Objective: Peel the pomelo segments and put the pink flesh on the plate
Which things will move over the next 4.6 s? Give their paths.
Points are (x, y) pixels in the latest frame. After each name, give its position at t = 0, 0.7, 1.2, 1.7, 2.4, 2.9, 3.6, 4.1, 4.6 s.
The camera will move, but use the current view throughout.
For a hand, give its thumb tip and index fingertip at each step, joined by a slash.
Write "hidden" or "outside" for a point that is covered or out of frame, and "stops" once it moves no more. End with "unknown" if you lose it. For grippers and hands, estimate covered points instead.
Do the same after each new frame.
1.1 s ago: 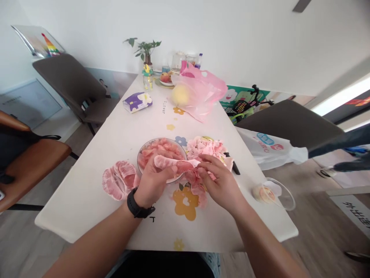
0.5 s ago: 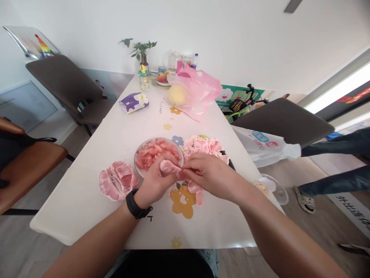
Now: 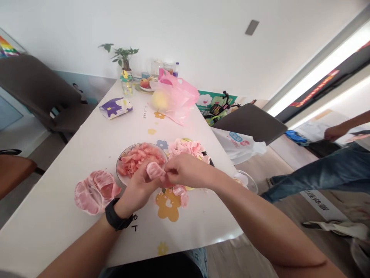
pink pomelo segment: (157, 172) (160, 174) (161, 175) (159, 166) (151, 163) (155, 167) (156, 172) (155, 175) (148, 174)
pale pink piece of pomelo membrane: hidden hidden hidden hidden hidden hidden (165, 165) (166, 166) (191, 150)
left hand: (167, 174)/(159, 173) (167, 179)/(162, 175) (167, 181)/(166, 168) (168, 176)/(166, 161) (152, 163)/(151, 162) (155, 165)/(153, 163) unknown
right hand: (171, 176)/(177, 181) (174, 177)/(172, 182) (174, 176)/(173, 176) (169, 172)/(172, 175) (157, 161)/(158, 169) (160, 162)/(162, 170) (166, 160)/(169, 169) (165, 159)/(169, 168) (195, 146)/(195, 150)

